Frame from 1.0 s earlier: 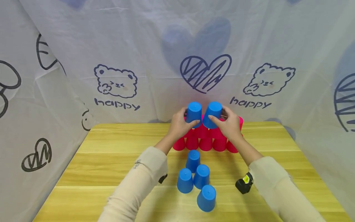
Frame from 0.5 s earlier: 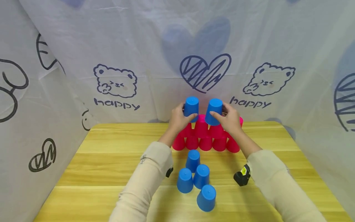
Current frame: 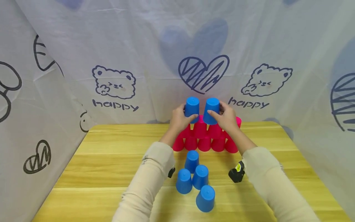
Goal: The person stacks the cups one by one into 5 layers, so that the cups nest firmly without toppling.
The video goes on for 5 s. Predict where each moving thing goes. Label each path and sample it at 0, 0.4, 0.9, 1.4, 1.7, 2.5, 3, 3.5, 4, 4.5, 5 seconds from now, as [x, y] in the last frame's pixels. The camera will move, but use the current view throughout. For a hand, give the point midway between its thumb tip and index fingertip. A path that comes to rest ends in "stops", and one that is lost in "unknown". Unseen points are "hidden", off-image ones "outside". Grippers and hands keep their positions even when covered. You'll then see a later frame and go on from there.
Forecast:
left hand: [190, 109] [190, 110] [189, 109] [183, 112] [180, 115] [177, 130] [180, 142] [181, 156] [184, 166] [184, 171] [185, 173]
right hand: [210, 106] [210, 106] [212, 105] [218, 108] [216, 116] [211, 137] [207, 148] [204, 157] [200, 165] [198, 167] [199, 169]

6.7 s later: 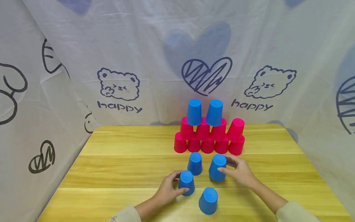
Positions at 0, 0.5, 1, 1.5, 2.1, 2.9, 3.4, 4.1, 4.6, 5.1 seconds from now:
blue plastic cup: [186, 183] [184, 181] [180, 174] [177, 167] [176, 157] [174, 142] [177, 131] [181, 116] [187, 109] [188, 100]
blue plastic cup: [218, 168] [220, 161] [222, 154] [227, 148] [230, 140] [233, 129] [233, 121] [236, 113] stops
left hand: [186, 176] [184, 173] [180, 167] [177, 161] [175, 152] [172, 138] [175, 127] [179, 113] [185, 105] [186, 98]
right hand: [216, 159] [220, 153] [221, 147] [225, 141] [229, 133] [232, 123] [232, 114] [236, 106] [235, 106] [233, 106]

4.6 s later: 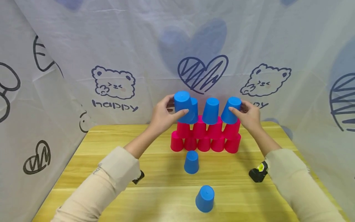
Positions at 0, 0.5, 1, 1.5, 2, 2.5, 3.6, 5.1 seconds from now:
blue plastic cup: [184, 107] [185, 99] [187, 95] [191, 93] [192, 91] [197, 89] [200, 90] [204, 90]
left hand: [181, 103] [182, 97] [184, 92] [188, 89] [189, 87] [194, 86] [197, 86] [201, 87]
right hand: [231, 104] [229, 104] [230, 105] [234, 112] [230, 127] [224, 137] [206, 173] [202, 192]

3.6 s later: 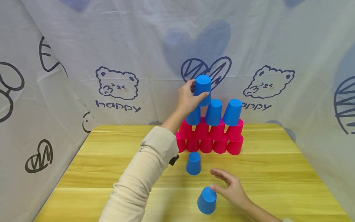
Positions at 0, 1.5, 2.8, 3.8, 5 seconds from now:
blue plastic cup: [207, 200] [207, 200] [209, 198] [213, 191] [220, 174]
left hand: [200, 87] [204, 88] [194, 89] [182, 100] [181, 134]
right hand: [208, 174] [204, 193] [206, 190] [209, 183] [217, 168]

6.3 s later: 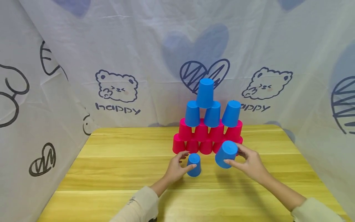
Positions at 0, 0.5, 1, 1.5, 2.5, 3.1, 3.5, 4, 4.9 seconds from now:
blue plastic cup: [226, 154] [229, 146] [232, 137] [234, 129] [237, 106] [234, 99] [231, 96] [230, 94] [227, 93]
blue plastic cup: [194, 165] [194, 165] [194, 165] [194, 165] [194, 165] [193, 163] [191, 160] [186, 154] [185, 142]
left hand: [190, 156] [194, 158] [194, 159] [194, 159] [193, 160] [192, 159] [190, 156] [186, 150] [184, 140]
right hand: [223, 150] [227, 142] [230, 133] [233, 125] [234, 103] [232, 96] [228, 93] [228, 91] [225, 90]

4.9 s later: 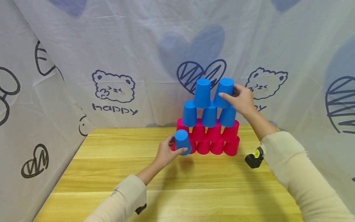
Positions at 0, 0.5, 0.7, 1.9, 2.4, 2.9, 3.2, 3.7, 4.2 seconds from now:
blue plastic cup: [183, 142] [180, 137] [181, 135] [183, 103] [188, 93] [185, 84] [186, 75] [195, 67] [202, 66]
left hand: [181, 140] [179, 135] [180, 132] [182, 104] [186, 94] [184, 85] [185, 76] [193, 69] [199, 68]

